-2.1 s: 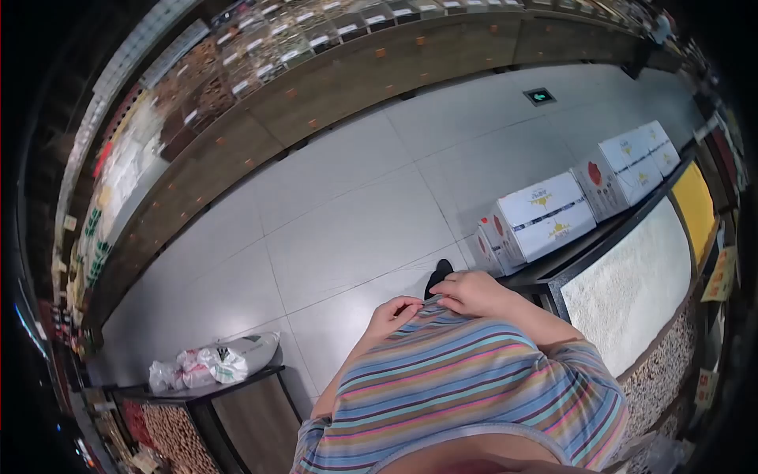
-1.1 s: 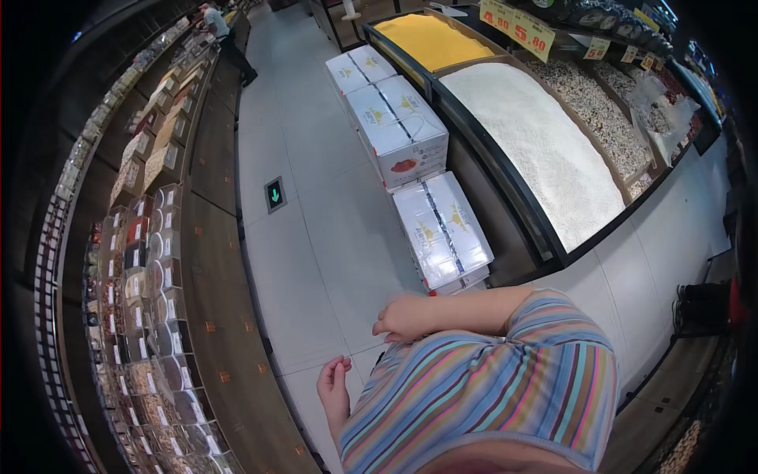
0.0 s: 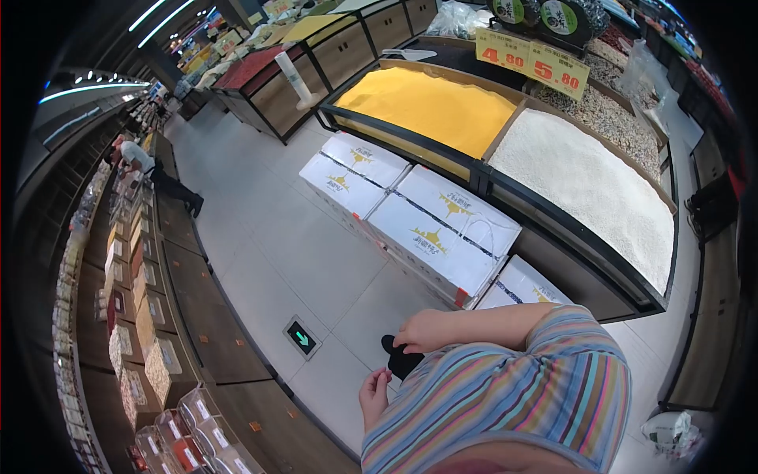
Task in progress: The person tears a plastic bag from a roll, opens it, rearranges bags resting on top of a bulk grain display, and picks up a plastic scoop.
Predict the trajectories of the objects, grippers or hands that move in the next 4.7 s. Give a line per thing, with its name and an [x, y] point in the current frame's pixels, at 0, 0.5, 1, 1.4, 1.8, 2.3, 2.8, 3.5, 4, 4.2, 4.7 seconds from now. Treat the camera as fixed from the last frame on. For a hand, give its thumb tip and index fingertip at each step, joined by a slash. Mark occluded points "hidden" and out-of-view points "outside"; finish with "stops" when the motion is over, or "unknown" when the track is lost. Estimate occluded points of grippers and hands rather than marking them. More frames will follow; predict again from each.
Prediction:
roll of plastic bags: [293, 77] [293, 77] [293, 77] [293, 77] [299, 70] [310, 72] [305, 78] [300, 77] stops
left hand: [383, 375]/[385, 370] [273, 278]/[278, 276] [255, 212]/[259, 212] [249, 181]/[254, 181] [238, 149]/[241, 150] [249, 130]/[253, 131] [278, 87]/[283, 86] [283, 71]/[294, 67] [280, 72]/[292, 56] [284, 70]/[291, 57] [295, 55]/[295, 59]
right hand: [408, 352]/[399, 345] [319, 258]/[317, 251] [289, 134]/[288, 120] [277, 79]/[287, 57] [280, 74]/[293, 63] [294, 74]/[301, 69] [290, 75]/[298, 68] [285, 74]/[297, 68] stops

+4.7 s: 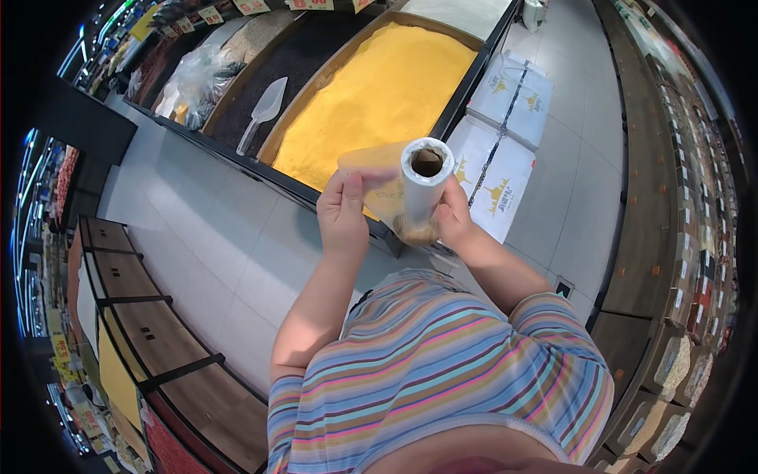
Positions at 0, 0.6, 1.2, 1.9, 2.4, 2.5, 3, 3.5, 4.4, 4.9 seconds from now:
clear plastic bags: [373, 178] [326, 253] [332, 257] [297, 310] [338, 304] [363, 283] [392, 255] [383, 261] [306, 276] [303, 285]
left hand: [348, 176]/[370, 173] [239, 290]/[248, 284] [250, 305]/[260, 306] [248, 352]/[252, 345] [334, 257]/[333, 235] [372, 234]/[365, 206] [395, 188]/[389, 161] [391, 164]/[397, 160] [230, 278]/[231, 278] [221, 304]/[228, 305]
right hand: [436, 210]/[422, 160] [399, 202]/[420, 134] [399, 194]/[408, 145] [398, 189]/[402, 142] [405, 193]/[400, 141] [406, 192]/[401, 142] [407, 196]/[400, 142] [406, 197]/[396, 134] [413, 199]/[407, 135] [413, 199]/[408, 133]

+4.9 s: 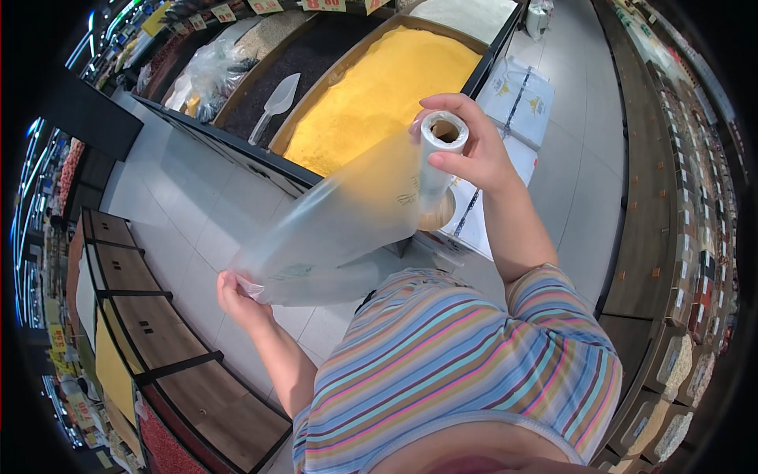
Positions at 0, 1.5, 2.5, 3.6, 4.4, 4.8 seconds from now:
clear plastic bags: [314, 261] [319, 276] [411, 225] [320, 275] [304, 295] [300, 299]
left hand: [230, 276]/[237, 278] [262, 287]/[267, 310] [410, 148]/[414, 132] [232, 292]/[248, 300] [222, 299]/[235, 302] [222, 307]/[234, 314]
right hand: [430, 161]/[425, 105] [431, 157]/[427, 126] [439, 157]/[427, 125] [428, 170]/[418, 112] [444, 164]/[424, 106] [436, 165]/[420, 111]

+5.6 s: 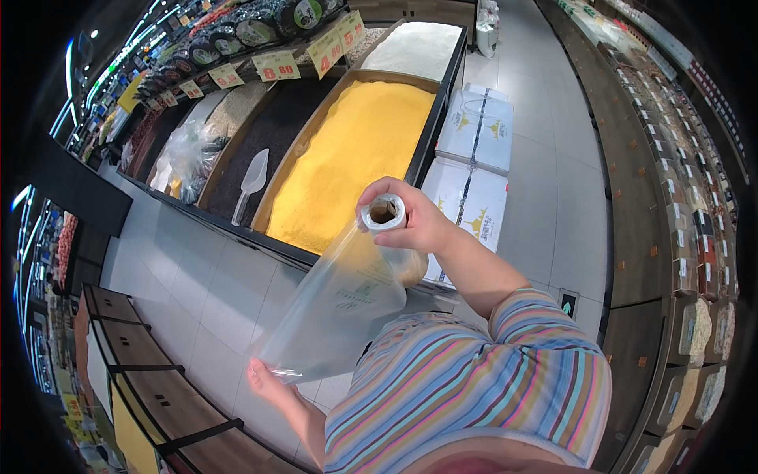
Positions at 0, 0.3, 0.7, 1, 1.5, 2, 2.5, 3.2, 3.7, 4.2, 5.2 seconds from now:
clear plastic bags: [320, 338] [302, 346] [309, 373] [353, 323] [372, 303] [311, 337] [300, 370] [306, 354] [300, 371] [297, 384] hidden
left hand: [251, 361]/[259, 361] [243, 392]/[253, 394] [285, 334]/[281, 333] [361, 260]/[353, 258] [349, 221]/[358, 227] [235, 355]/[245, 357] [229, 393]/[237, 393] [237, 378]/[247, 376] [242, 412]/[243, 406] [241, 413]/[244, 408] [255, 389]/[263, 387]
right hand: [375, 244]/[363, 205] [376, 243]/[362, 202] [381, 237]/[361, 196] [388, 236]/[359, 199] [384, 247]/[356, 203] [390, 252]/[364, 198] [390, 242]/[358, 197] [395, 245]/[367, 211] [403, 239]/[371, 208] [391, 242]/[354, 184] unknown

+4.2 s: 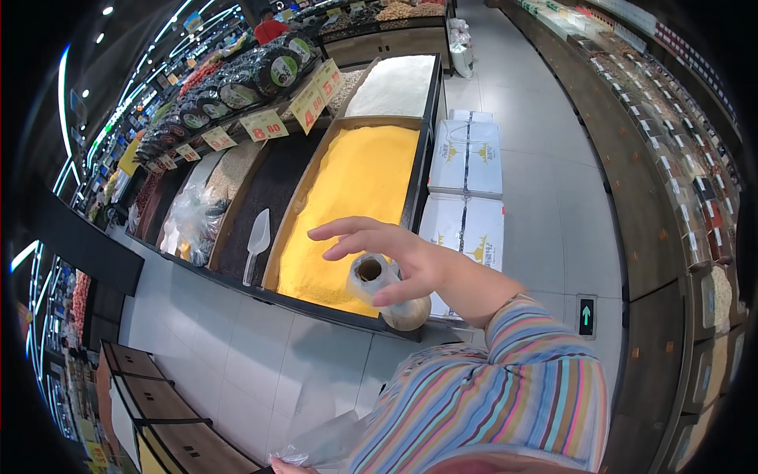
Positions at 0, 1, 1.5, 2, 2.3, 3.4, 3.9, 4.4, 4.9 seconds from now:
clear plastic bags: [322, 429] hidden hidden [326, 425] [325, 429] [334, 465] outside outside outside
left hand: [270, 458]/[272, 454] [281, 436]/[288, 434] [281, 438]/[289, 436] [284, 434]/[293, 434] [288, 434]/[301, 437] [336, 464]/[332, 458] outside/[324, 473] outside outside
right hand: [372, 305]/[332, 259] outside outside [409, 470]/[399, 466] outside [341, 459]/[324, 458] [324, 473]/[319, 468] [316, 473]/[312, 469] outside

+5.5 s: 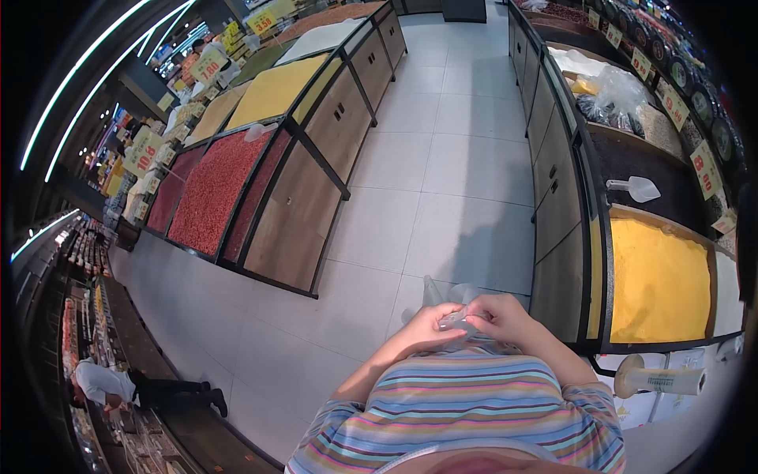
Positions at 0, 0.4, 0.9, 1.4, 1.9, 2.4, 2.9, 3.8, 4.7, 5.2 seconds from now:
clear plastic bags: [450, 310] [458, 257] [489, 173] [501, 153] [488, 118] [453, 105] [427, 104] [418, 88] [435, 89] [438, 92]
left hand: [465, 331]/[470, 314] [473, 271]/[471, 274] [494, 191]/[493, 196] [506, 168]/[504, 174] [486, 133]/[485, 136] [453, 117]/[453, 120] [432, 114]/[432, 119] [426, 90]/[431, 95] [424, 87]/[429, 93] [414, 85]/[420, 89]
right hand: [471, 321]/[471, 314] [484, 258]/[482, 255] [510, 161]/[508, 159] [520, 142]/[519, 138] [503, 108]/[501, 103] [469, 93]/[466, 89] [444, 92]/[442, 87] [428, 95]/[430, 90] [446, 87]/[450, 84] [458, 84]/[454, 84]

